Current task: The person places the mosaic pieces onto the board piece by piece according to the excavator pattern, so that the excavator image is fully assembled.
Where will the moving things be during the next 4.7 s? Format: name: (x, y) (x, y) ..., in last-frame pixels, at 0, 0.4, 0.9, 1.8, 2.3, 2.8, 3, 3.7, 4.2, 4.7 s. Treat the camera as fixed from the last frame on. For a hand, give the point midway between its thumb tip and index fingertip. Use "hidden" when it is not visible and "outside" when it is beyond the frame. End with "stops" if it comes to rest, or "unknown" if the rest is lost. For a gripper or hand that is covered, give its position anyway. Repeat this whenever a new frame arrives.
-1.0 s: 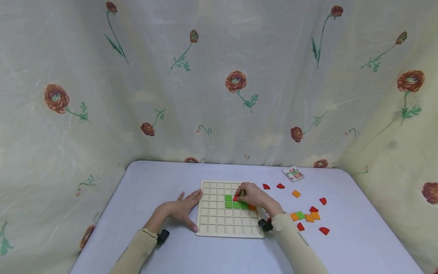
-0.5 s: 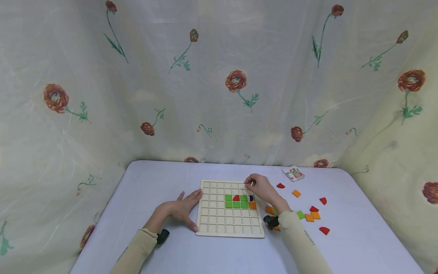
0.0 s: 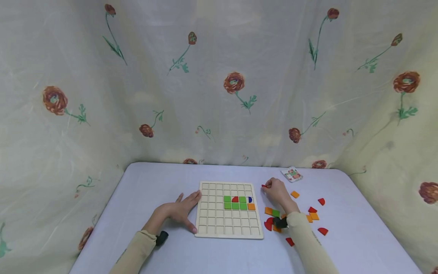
red quarter-circle tile: (264, 186) (264, 189) (266, 191) (230, 212) (228, 213) stops
right hand: (266, 184) (267, 186) (267, 188) (235, 208) (233, 209) stops

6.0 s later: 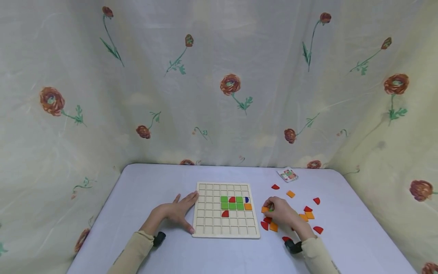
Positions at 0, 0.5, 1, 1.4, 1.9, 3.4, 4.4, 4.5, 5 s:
orange square tile: (265, 209) (248, 210) (232, 214) stops
orange square tile: (291, 194) (291, 194) (291, 194) (291, 194) (291, 194) (288, 196) (244, 215) stops
right hand: (265, 206) (248, 206) (235, 210) (236, 209) (242, 204) (287, 192) (244, 210) stops

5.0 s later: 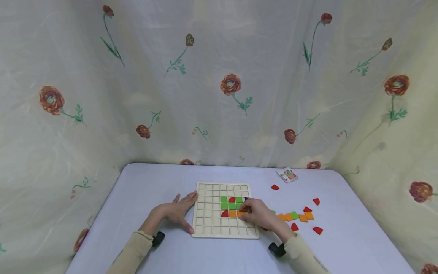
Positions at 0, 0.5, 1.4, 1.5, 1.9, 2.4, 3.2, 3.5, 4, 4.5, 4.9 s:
red quarter-circle tile: (274, 186) (275, 187) (276, 187) (276, 188) (276, 190) (257, 204) (248, 214) stops
right hand: (242, 209) (266, 188) (276, 185) (276, 186) (275, 189) (258, 202) (250, 210) (251, 209) (282, 200) (305, 205) (301, 204)

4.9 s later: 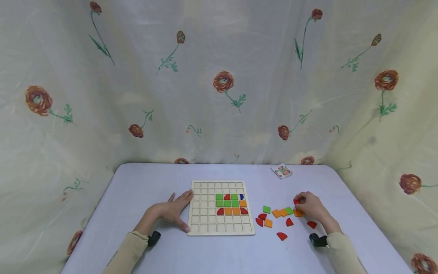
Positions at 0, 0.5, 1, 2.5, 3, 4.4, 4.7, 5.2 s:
red quarter-circle tile: (297, 202) (281, 203) (247, 217) stops
orange square tile: (303, 211) (303, 211) (303, 211) (303, 211) (303, 211) (259, 211) (240, 219) (237, 219)
right hand: (295, 199) (279, 200) (249, 213) (263, 207) (300, 205) (261, 207) (243, 214) (239, 214)

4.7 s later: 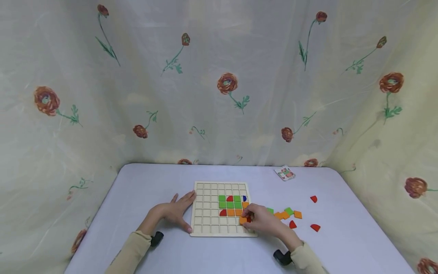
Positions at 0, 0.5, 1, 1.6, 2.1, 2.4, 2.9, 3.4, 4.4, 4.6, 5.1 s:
orange square tile: (298, 215) (298, 215) (298, 215) (298, 215) (298, 214) (289, 210) (243, 218) (231, 220) stops
right hand: (246, 216) (242, 215) (259, 208) (296, 210) (297, 210) (288, 206) (246, 213) (234, 215) (272, 214) (286, 219) (291, 219)

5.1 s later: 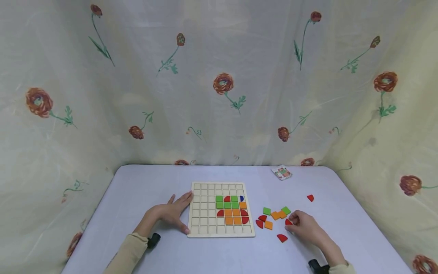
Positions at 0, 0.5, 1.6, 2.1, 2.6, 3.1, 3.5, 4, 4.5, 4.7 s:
red quarter-circle tile: (289, 222) (281, 217) (220, 220) stops
red quarter-circle tile: (312, 226) (312, 226) (312, 226) (312, 226) (312, 226) (312, 226) (312, 226) (305, 222) (261, 204) (243, 199)
right hand: (288, 218) (279, 214) (224, 216) (223, 214) (237, 210) (286, 215) (310, 221) (304, 217) (263, 201) (246, 196)

